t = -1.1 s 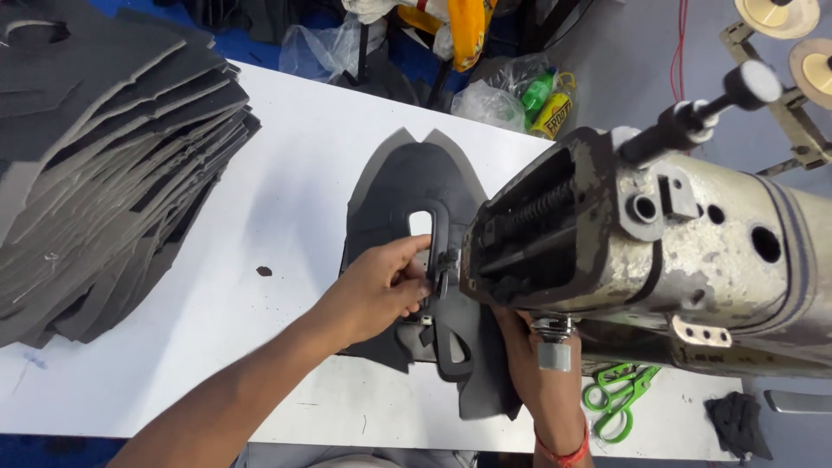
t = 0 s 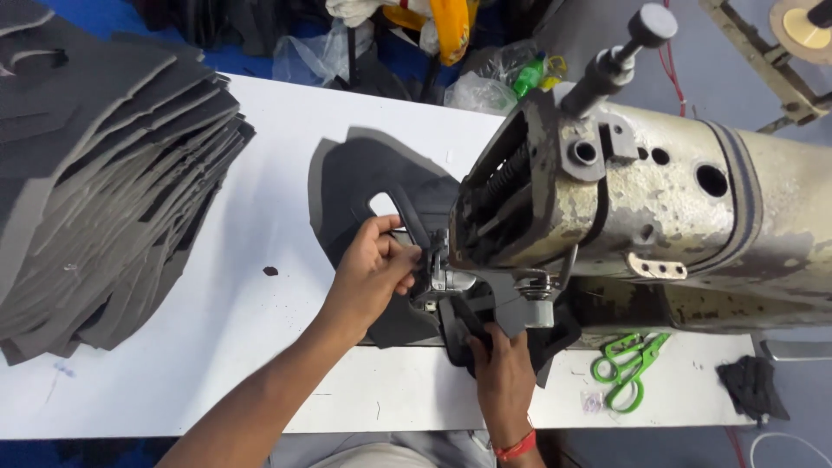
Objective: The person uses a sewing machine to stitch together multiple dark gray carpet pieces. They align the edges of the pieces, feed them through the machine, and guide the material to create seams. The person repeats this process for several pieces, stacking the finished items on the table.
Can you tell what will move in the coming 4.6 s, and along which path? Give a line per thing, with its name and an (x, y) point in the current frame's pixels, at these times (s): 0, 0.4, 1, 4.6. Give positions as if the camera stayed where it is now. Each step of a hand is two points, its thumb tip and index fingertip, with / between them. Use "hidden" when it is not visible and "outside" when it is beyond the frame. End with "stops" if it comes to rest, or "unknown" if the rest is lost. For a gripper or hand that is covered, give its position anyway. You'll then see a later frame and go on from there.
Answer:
dark gray slotted carpet piece: (65, 114) (65, 114) (65, 114) (490, 375)
left hand: (415, 251)/(406, 226) (413, 348)/(417, 347) (405, 359)/(400, 358) (401, 395)/(410, 356)
right hand: (471, 340)/(490, 326) (509, 336)/(510, 325) (522, 333)/(528, 313) unknown

